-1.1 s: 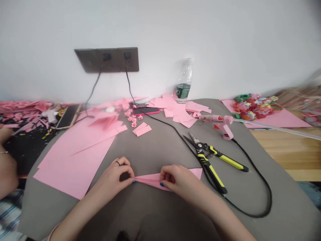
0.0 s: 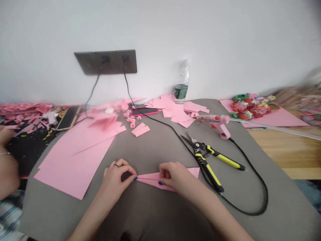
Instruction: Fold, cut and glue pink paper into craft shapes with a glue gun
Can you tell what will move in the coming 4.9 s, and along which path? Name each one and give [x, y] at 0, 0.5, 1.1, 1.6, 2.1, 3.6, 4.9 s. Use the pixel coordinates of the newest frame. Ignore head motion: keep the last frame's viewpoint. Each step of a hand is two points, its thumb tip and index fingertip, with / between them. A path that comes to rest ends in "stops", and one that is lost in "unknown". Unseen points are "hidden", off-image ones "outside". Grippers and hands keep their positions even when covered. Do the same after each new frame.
left hand: [133, 174]/[134, 178] [138, 177]/[139, 178] [139, 177]/[141, 181] [136, 177]/[141, 181] [149, 177]/[147, 179] [128, 174]/[129, 181] [126, 174]/[126, 182]
right hand: [164, 183]/[164, 184] [159, 178]/[169, 181] [165, 177]/[162, 175] [165, 177]/[162, 176] [165, 177]/[162, 175] [166, 187]/[160, 186] [166, 187]/[160, 186]

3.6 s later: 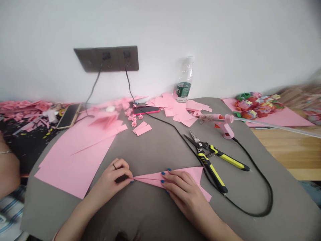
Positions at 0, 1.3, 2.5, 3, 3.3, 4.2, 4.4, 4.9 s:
left hand: [130, 174]/[131, 180] [128, 173]/[127, 181] [127, 175]/[128, 180] [126, 173]/[127, 179] [131, 174]/[133, 175] [134, 174]/[140, 178] [135, 176]/[142, 180] [139, 178]/[144, 182]
right hand: [168, 187]/[162, 186] [169, 186]/[162, 186] [168, 187]/[162, 185] [168, 187]/[163, 186] [168, 187]/[162, 187] [170, 186]/[162, 184] [169, 185]/[162, 182] [170, 178]/[166, 183]

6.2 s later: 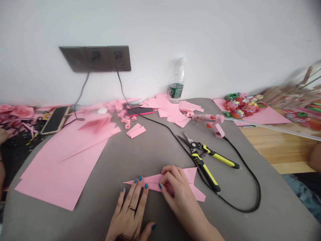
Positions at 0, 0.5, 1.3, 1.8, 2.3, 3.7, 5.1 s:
folded pink paper cone: [164, 182] [163, 181] [167, 182] [167, 183] [165, 187] stops
left hand: [145, 211]/[147, 186] [146, 210]/[148, 185] [138, 206]/[147, 184] [134, 204]/[146, 185] [136, 181]/[144, 175] [128, 179]/[134, 184] [123, 181]/[123, 186]
right hand: [166, 182]/[164, 188] [165, 182]/[163, 188] [204, 221]/[186, 197] [170, 179]/[165, 177] [169, 179]/[164, 185] [167, 183]/[157, 184] [168, 217]/[154, 188]

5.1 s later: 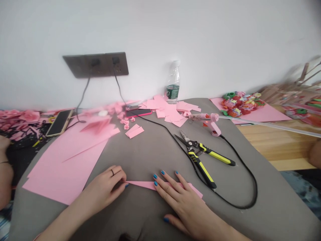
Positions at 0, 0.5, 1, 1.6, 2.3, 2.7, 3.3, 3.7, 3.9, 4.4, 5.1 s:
folded pink paper cone: [163, 187] [161, 188] [167, 170] [169, 179] [175, 164] [173, 167] [168, 153] [156, 147] [153, 144] stops
pink hot glue gun: [209, 120] [209, 120] [209, 120] [209, 120] [209, 120] [209, 120] [209, 120] [209, 120] [209, 120] [208, 119] [181, 156]
left hand: [122, 180]/[122, 184] [146, 184]/[136, 188] [143, 184]/[133, 195] [157, 206]/[152, 210] [159, 181]/[160, 203] [151, 185]/[151, 206] [126, 169]/[131, 171] [119, 165]/[123, 166] [118, 166]/[121, 166] [117, 164]/[119, 167] [121, 168]/[121, 172]
right hand: [166, 214]/[152, 186] [166, 215]/[152, 188] [205, 213]/[194, 223] [164, 179]/[164, 191] [169, 165]/[178, 182] [163, 171]/[171, 185] [161, 151]/[169, 166] [155, 152]/[160, 163] [185, 154]/[187, 159] [209, 126]/[211, 127] [183, 169]/[177, 175]

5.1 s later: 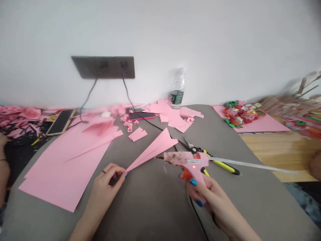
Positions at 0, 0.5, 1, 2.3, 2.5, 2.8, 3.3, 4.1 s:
pink hot glue gun: [190, 163] [156, 172] [153, 171] [157, 170] [158, 170] [162, 169] [168, 166] [184, 159]
right hand: [190, 176]/[182, 182] [160, 184]/[160, 194] [156, 183]/[159, 194] [161, 184]/[167, 195] [162, 184]/[169, 195] [165, 183]/[173, 195] [169, 180]/[178, 191] [181, 173]/[190, 184]

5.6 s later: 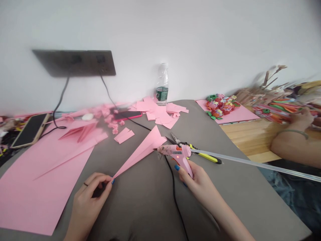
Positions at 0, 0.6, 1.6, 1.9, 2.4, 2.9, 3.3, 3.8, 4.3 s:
pink hot glue gun: [177, 153] [182, 150] [190, 146] [197, 146] [210, 117] [195, 120] stops
right hand: [175, 167]/[185, 175] [180, 164]/[186, 173] [187, 158]/[188, 165] [190, 158]/[192, 168] [208, 125]/[213, 132] [195, 125]/[191, 126] [194, 130]/[193, 123] [206, 134]/[209, 144] [150, 142]/[143, 143]

